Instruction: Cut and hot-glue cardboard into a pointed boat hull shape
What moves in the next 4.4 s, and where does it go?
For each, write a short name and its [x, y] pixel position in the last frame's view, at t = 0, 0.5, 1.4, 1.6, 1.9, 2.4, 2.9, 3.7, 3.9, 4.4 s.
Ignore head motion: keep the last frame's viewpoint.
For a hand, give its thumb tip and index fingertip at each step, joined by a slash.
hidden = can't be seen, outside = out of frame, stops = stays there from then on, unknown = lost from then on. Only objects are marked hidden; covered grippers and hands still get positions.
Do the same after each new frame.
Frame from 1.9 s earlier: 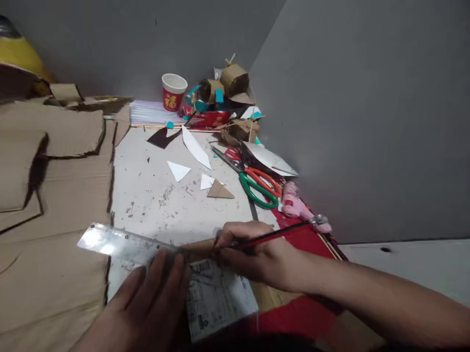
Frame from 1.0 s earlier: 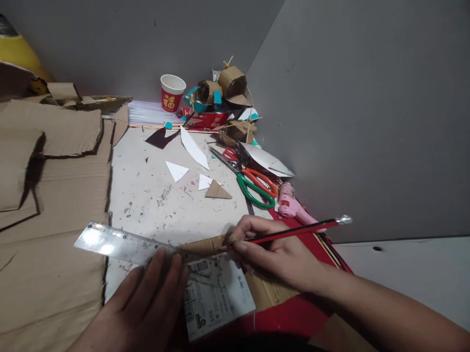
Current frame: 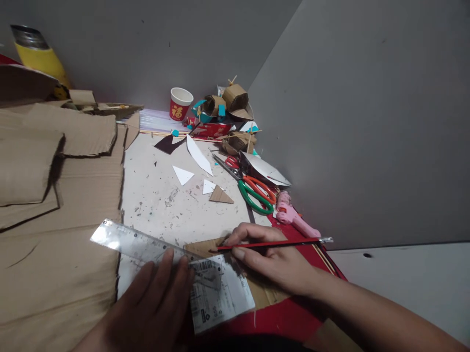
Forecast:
red and black pencil: [272, 244] [248, 241] [240, 237] [239, 235] [237, 235] [240, 237] [254, 240] [274, 250] [279, 256] [289, 267]
left hand: [192, 325]/[191, 280] [185, 316]/[193, 276] [184, 309]/[192, 272] [180, 307]/[191, 274] [180, 302]/[190, 272] [180, 300]/[191, 272] [181, 306]/[191, 274] [191, 321]/[193, 273] [189, 318]/[192, 274] [190, 322]/[191, 274]
right hand: [228, 254]/[227, 253] [209, 247]/[207, 249] [205, 245]/[203, 249] [206, 246]/[203, 248] [204, 246]/[199, 247] [210, 247]/[204, 251] [217, 248]/[210, 252] [231, 254]/[224, 260] [235, 257]/[227, 263] [237, 261]/[228, 267]

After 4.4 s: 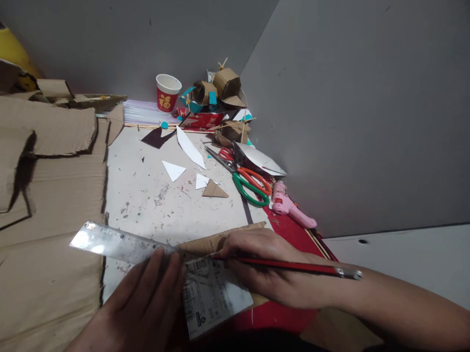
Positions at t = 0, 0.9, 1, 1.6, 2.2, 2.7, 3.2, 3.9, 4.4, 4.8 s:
clear plastic ruler: [140, 251] [141, 251] [139, 251] [125, 252] [165, 299] [161, 294] [145, 286] [82, 300] [193, 267] [229, 260]
red and black pencil: [285, 265] [310, 266] [326, 258] [293, 246] [266, 283] [263, 321] [347, 306] [241, 242] [284, 271] [282, 215]
pronged cardboard piece with shipping label: [242, 290] [242, 290] [242, 290] [242, 290] outside outside outside [177, 304] [194, 341] [173, 287]
left hand: [184, 327]/[184, 276] [183, 326]/[184, 276] [183, 325]/[183, 279] [176, 306]/[179, 266] [162, 311]/[166, 293] [156, 309]/[158, 292] [153, 311]/[150, 270] [102, 257]/[118, 215] [198, 272]/[198, 222] [154, 209]/[147, 207]
right hand: [231, 260]/[221, 268] [250, 262]/[237, 269] [254, 250]/[245, 253] [234, 238]/[223, 236] [228, 292]/[218, 261] [237, 329]/[223, 289] [269, 341]/[267, 307] [198, 237]/[195, 230] [231, 255]/[197, 249] [239, 211]/[243, 220]

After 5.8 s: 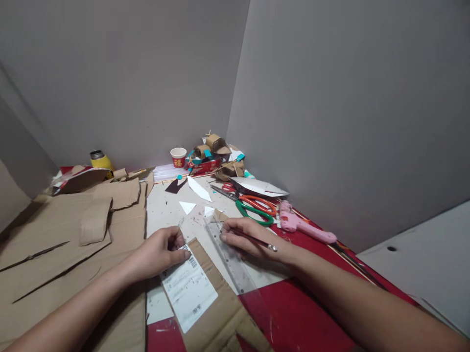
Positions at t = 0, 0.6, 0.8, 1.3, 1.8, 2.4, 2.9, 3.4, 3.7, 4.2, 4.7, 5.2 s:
clear plastic ruler: [235, 266] [247, 242] [238, 254] [212, 261] [227, 229] [240, 218] [217, 245] [224, 245] [223, 239] [219, 238] [218, 243] [217, 244]
red and black pencil: [250, 238] [275, 220] [273, 234] [268, 276] [278, 248] [280, 242] [249, 263] [254, 264] [257, 262] [253, 260] [252, 262] [247, 260]
pronged cardboard piece with shipping label: [209, 308] [200, 292] stops
left hand: [193, 255]/[182, 251] [183, 230]/[184, 224] [181, 218]/[182, 216] [186, 225]/[184, 233] [160, 208]/[159, 205] [170, 212]/[168, 207] [169, 213]/[170, 210] [176, 221]/[176, 219] [173, 217]/[173, 218] [171, 215]/[169, 223] [165, 213]/[163, 212] [165, 214]/[164, 211]
right hand: [219, 237]/[228, 245] [234, 209]/[239, 218] [227, 221]/[233, 233] [220, 276]/[223, 277] [228, 234]/[226, 229] [235, 230]/[221, 214] [227, 268]/[212, 228] [226, 257]/[215, 226] [226, 250]/[218, 222] [228, 247]/[217, 225] [226, 250]/[216, 228] [226, 255]/[213, 230]

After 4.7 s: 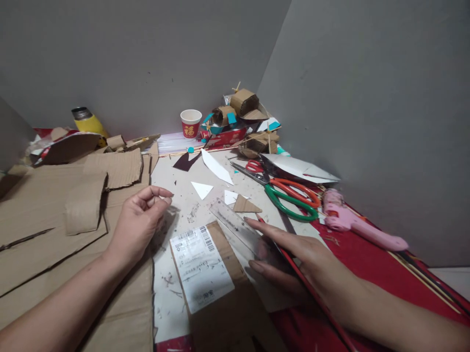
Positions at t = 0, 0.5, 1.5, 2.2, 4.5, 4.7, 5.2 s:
clear plastic ruler: [247, 243] [244, 245] [242, 250] [258, 236] [212, 268] [211, 274] [216, 277]
red and black pencil: [305, 282] [296, 277] [295, 285] [366, 281] [277, 291] stops
left hand: [173, 200]/[170, 199] [174, 202]/[172, 197] [194, 208]/[194, 203] [178, 197]/[179, 195] [190, 260]/[202, 243] [196, 295]/[201, 253] [201, 307]/[201, 258]
right hand: [259, 255]/[243, 223] [257, 261]/[240, 226] [257, 274]/[240, 231] [271, 234]/[256, 206] [253, 286]/[235, 247] stops

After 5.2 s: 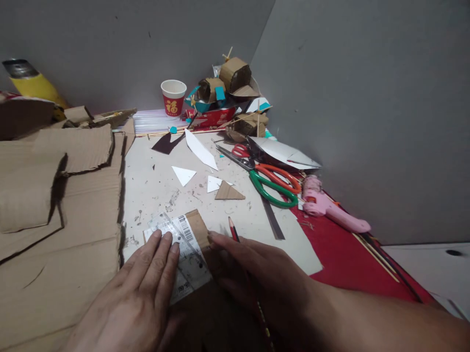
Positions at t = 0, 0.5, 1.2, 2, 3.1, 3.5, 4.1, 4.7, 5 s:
red and black pencil: [250, 282] [250, 282] [249, 281] [250, 281] [248, 280] [245, 273] [247, 273] [319, 295] [285, 238]
right hand: [230, 275]/[214, 239] [229, 272]/[213, 239] [228, 270]/[210, 237] [226, 270]/[209, 239] [227, 271]/[208, 239] [225, 267]/[204, 240] [224, 271]/[206, 237] [248, 242]/[218, 215] [218, 212]/[196, 215]

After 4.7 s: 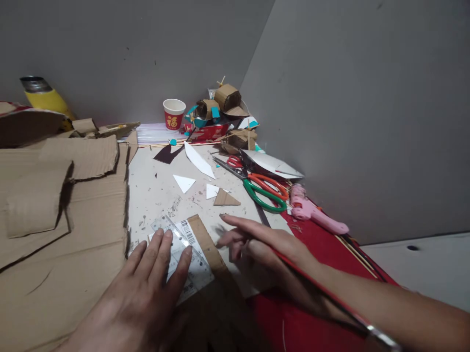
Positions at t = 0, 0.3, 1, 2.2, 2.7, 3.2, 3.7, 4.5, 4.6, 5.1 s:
red and black pencil: [308, 280] [278, 233] [226, 217] [224, 218] [224, 222] [235, 222] [244, 231] [248, 234] [249, 229] [250, 199]
left hand: [177, 298]/[190, 253] [176, 301]/[189, 255] [184, 301]/[189, 253] [192, 302]/[188, 253] [195, 301]/[189, 254] [194, 303]/[190, 254] [193, 304]/[190, 254] [195, 306]/[190, 255] [195, 305]/[189, 255] [189, 303]/[188, 256]
right hand: [248, 239]/[220, 217] [221, 212]/[200, 217] [188, 225]/[184, 226] [189, 226]/[183, 227] [189, 228]/[183, 232] [199, 239]/[196, 241] [208, 249]/[212, 255] [209, 255]/[214, 263] [210, 250]/[214, 256] [204, 212]/[202, 208]

